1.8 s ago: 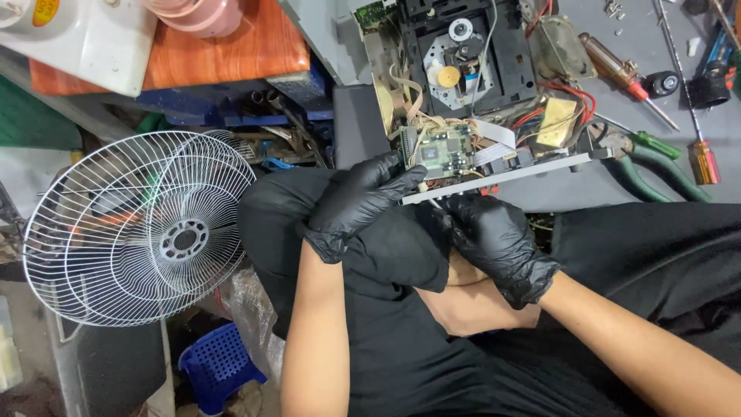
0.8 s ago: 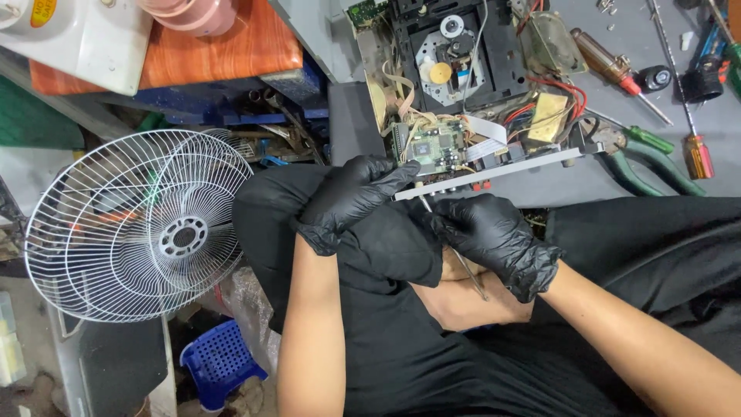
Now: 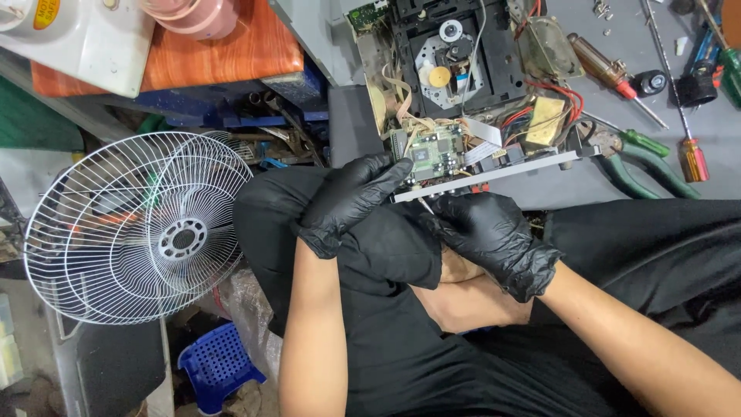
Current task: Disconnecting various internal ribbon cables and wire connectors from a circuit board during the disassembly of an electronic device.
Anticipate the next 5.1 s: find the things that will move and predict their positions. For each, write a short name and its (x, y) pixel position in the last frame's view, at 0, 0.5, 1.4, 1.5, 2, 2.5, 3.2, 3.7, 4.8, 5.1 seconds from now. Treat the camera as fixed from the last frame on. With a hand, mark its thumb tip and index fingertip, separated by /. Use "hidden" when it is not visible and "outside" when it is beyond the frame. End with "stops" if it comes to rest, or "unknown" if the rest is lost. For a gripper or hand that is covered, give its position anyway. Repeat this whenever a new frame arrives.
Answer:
small green circuit board: (431, 152) (428, 149) (421, 155) (426, 162) (428, 164) (428, 163) (416, 157) (418, 157) (410, 153) (411, 150)
white flat ribbon cable: (483, 141) (483, 141) (483, 141) (483, 141) (483, 141) (483, 141) (483, 141) (483, 141) (462, 139) (458, 135)
left hand: (407, 167)/(405, 173) (411, 152)/(405, 143) (357, 150)/(360, 133) (360, 171)/(366, 149) (365, 173)/(368, 146) (371, 168)/(362, 134) (370, 149)/(366, 142) (392, 155)/(397, 156) (378, 153)/(385, 142) (376, 151)/(385, 140)
right hand: (437, 225)/(434, 208) (431, 197)/(446, 173) (435, 192)/(403, 136) (458, 199)/(406, 141) (459, 186)/(405, 145) (460, 190)/(402, 141) (446, 155)/(420, 113) (480, 154)/(452, 117) (459, 161)/(462, 148) (454, 156)/(464, 148)

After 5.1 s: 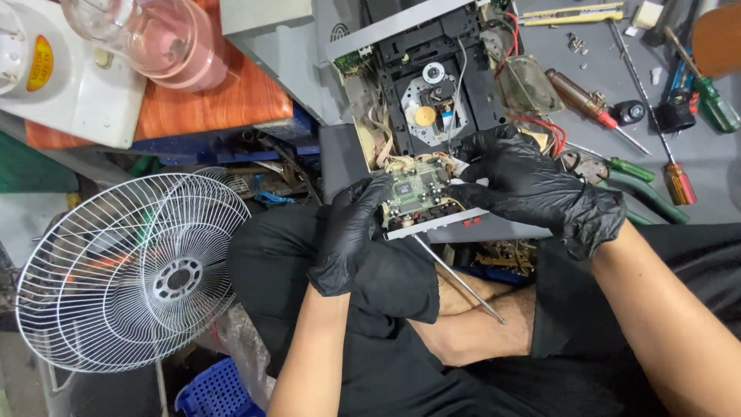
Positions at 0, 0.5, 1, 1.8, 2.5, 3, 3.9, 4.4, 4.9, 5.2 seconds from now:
small green circuit board: (416, 186) (407, 202) (407, 201) (411, 198) (417, 195) (424, 186) (416, 201) (409, 203) stops
white flat ribbon cable: (461, 174) (455, 190) (453, 199) hidden hidden (479, 172) hidden hidden hidden hidden
left hand: (381, 189)/(390, 178) (393, 190)/(384, 193) (381, 189)/(374, 191) (379, 204)/(373, 187) (375, 204)/(378, 189) (373, 195)/(388, 178) (388, 207)/(382, 213) (389, 209)/(386, 201) (395, 207)/(400, 187) (402, 188)/(396, 198)
right hand: (458, 193)/(467, 184) (466, 193)/(466, 190) (455, 187)/(460, 171) (447, 187)/(458, 174) (454, 177)/(462, 164) (471, 159)/(474, 157) (444, 175)/(442, 162) (432, 175)/(433, 166) stops

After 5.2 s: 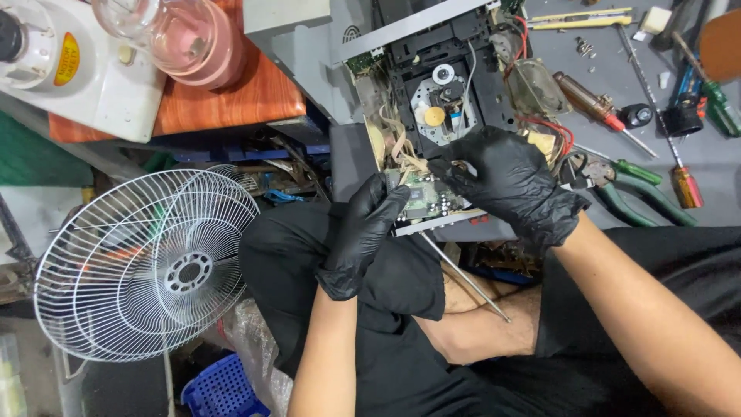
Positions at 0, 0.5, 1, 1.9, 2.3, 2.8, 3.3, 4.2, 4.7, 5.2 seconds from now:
small green circuit board: (419, 195) (420, 191) (424, 189) (435, 183) (430, 185) (421, 186) (420, 185) (423, 182) (430, 170) (429, 173)
white flat ribbon cable: hidden hidden hidden (479, 182) (483, 173) (462, 181) (461, 182) (467, 165) (473, 155) (479, 145)
left hand: (413, 181)/(406, 191) (411, 174)/(408, 184) (408, 166)/(407, 178) (401, 171)/(400, 175) (394, 186)/(400, 175) (403, 174)/(388, 171) (381, 190)/(386, 181) (409, 205)/(384, 180) (400, 170)/(394, 169) (410, 171)/(403, 190)
right hand: (447, 171)/(448, 161) (441, 174)/(445, 158) (435, 172)/(441, 149) (438, 213)/(434, 133) (483, 201)/(467, 142) (443, 223)/(457, 162) (435, 211)/(453, 150) (445, 207)/(446, 143) (458, 193)/(467, 135) (465, 177)/(470, 128)

